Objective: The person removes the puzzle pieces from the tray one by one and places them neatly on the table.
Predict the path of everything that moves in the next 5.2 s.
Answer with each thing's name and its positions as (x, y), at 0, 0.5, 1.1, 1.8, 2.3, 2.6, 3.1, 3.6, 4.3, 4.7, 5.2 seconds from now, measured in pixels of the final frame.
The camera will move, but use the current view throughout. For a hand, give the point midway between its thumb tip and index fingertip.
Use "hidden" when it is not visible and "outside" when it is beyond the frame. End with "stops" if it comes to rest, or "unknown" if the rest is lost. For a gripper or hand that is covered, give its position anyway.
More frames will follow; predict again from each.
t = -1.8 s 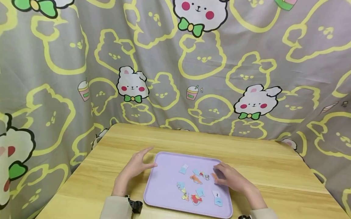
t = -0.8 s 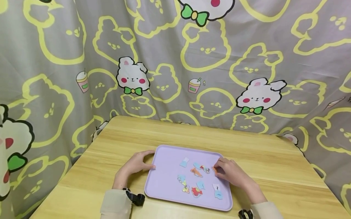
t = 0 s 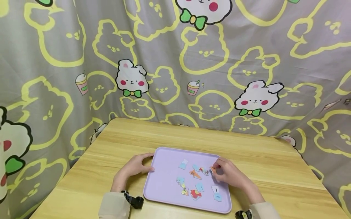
small orange puzzle piece: (213, 170) (215, 165) (222, 165) (229, 167) (233, 167) (233, 167) (232, 168) stops
right hand: (215, 174) (216, 169) (222, 168) (230, 169) (234, 170) (234, 171) (234, 171) (234, 172) (233, 172) (231, 172) (223, 176)

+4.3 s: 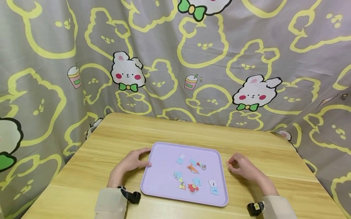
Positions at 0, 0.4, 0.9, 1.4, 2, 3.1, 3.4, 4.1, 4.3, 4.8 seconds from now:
blue and white puzzle piece: (214, 187) (214, 187) (214, 187) (214, 187) (214, 187) (212, 181) (212, 178) (217, 176) (220, 174) (226, 171)
right hand: (230, 167) (228, 167) (221, 171) (215, 180) (213, 189) (213, 185) (213, 181) (219, 179) (221, 177) (228, 173)

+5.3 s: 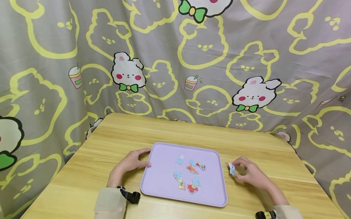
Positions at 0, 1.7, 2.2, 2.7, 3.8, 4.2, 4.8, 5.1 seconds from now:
right hand: (233, 172) (238, 171) (236, 169) (228, 167) (205, 166) (201, 167) stops

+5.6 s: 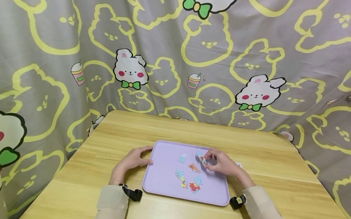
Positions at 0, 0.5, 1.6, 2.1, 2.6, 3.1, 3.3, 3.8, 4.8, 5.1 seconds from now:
long blue and red puzzle piece: (201, 159) (204, 157) (219, 161) (227, 162) (236, 164) (242, 166) (245, 167) (249, 168) stops
right hand: (205, 165) (207, 164) (221, 167) (229, 168) (238, 170) (245, 172) (248, 173) (252, 174) (251, 173) (249, 172)

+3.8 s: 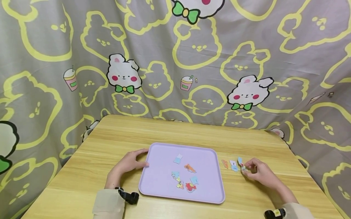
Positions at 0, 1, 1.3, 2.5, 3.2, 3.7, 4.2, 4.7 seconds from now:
right hand: (245, 171) (245, 171) (242, 169) (209, 164) (193, 168) (190, 169) (191, 171) (193, 168)

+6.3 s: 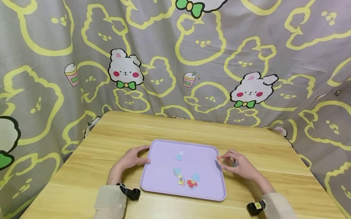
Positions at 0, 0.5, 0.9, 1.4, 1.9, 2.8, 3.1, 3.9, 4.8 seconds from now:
tapered orange puzzle piece: (220, 161) (230, 163) (240, 164) (250, 165) (253, 165) (253, 165) (252, 165) hidden (251, 165)
right hand: (222, 165) (233, 166) (242, 168) (252, 168) (256, 168) (256, 167) (256, 167) (241, 166) (202, 171)

